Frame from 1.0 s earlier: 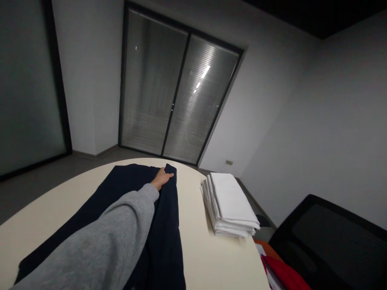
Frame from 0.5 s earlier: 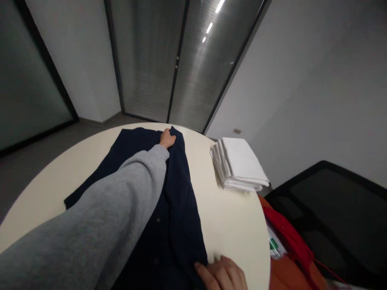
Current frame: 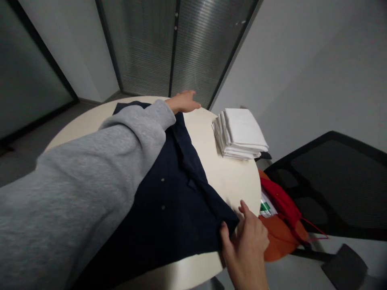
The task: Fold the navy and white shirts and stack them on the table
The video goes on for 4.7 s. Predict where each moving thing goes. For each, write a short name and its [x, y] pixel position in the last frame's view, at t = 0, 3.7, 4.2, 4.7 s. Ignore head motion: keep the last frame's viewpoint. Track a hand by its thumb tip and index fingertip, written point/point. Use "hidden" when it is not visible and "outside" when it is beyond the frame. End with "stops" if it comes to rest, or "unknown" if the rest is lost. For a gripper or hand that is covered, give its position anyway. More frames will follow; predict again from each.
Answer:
navy shirt: [160, 189] [154, 179] stops
left hand: [196, 106]/[194, 97] [110, 190]/[110, 169] [91, 176]/[94, 165] [100, 165]/[106, 155]

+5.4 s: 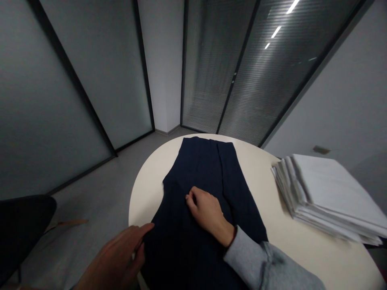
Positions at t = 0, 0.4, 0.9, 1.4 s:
navy shirt: [190, 216] [191, 217] [198, 203] [201, 202]
left hand: [144, 246]/[157, 227] [152, 214]/[155, 212] [170, 176]/[166, 183] [172, 185]/[172, 176]
right hand: [189, 196]/[190, 201] [191, 194]/[192, 196] [192, 195]/[189, 195] [157, 247]/[154, 220]

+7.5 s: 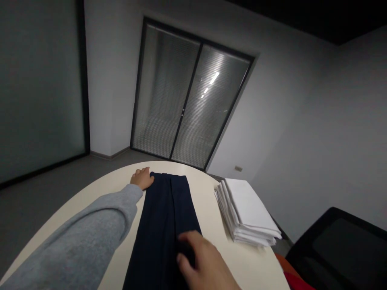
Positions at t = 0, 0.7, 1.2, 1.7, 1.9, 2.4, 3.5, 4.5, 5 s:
navy shirt: [164, 234] [172, 227] [173, 226] [175, 229] [177, 243] [176, 274] [177, 286] stops
left hand: [154, 176]/[150, 169] [158, 171]/[159, 166] [162, 175]/[160, 162] [163, 181]/[165, 173] [157, 197]/[161, 195] [151, 220]/[156, 221] [152, 202]/[155, 206] [163, 219]/[167, 212] [185, 218]/[190, 203]
right hand: [181, 260]/[175, 243] [188, 181]/[188, 182] [186, 182]/[188, 178] [191, 183]/[188, 179] [194, 193]/[191, 189] [200, 214]/[193, 203] [199, 211]/[193, 198] [191, 216]/[186, 209] [191, 219]/[188, 205]

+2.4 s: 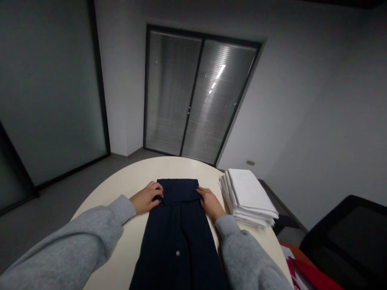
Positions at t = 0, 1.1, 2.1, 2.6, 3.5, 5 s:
navy shirt: [178, 238] [179, 246] [178, 245] [178, 245] [178, 245] [174, 267]
left hand: [158, 200]/[163, 201] [159, 187]/[162, 190] [169, 199]/[173, 195] [188, 200]/[193, 189] [183, 203]/[188, 193] unknown
right hand: [203, 198]/[196, 190] [202, 196]/[196, 185] [193, 199]/[189, 193] [193, 202]/[191, 190] [192, 203]/[192, 191] outside

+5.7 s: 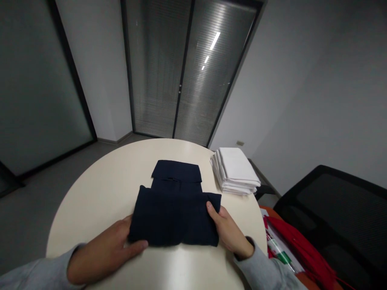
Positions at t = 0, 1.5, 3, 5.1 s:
left hand: [148, 244]/[159, 221] [155, 227]/[156, 218] [155, 201]/[156, 196] [160, 172]/[160, 166]
right hand: [208, 201]/[197, 198] [213, 222]/[205, 209] [206, 222]/[201, 214] unknown

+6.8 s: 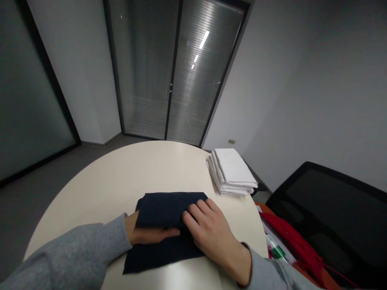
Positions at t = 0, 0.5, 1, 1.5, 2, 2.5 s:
navy shirt: [169, 222] [171, 236] [172, 233] [177, 235] [174, 236] [174, 236]
right hand: [185, 221]/[186, 221] [191, 245]/[185, 244] [183, 250]/[180, 249] [180, 257]/[181, 255] [174, 231]/[174, 200] [175, 230]/[177, 201]

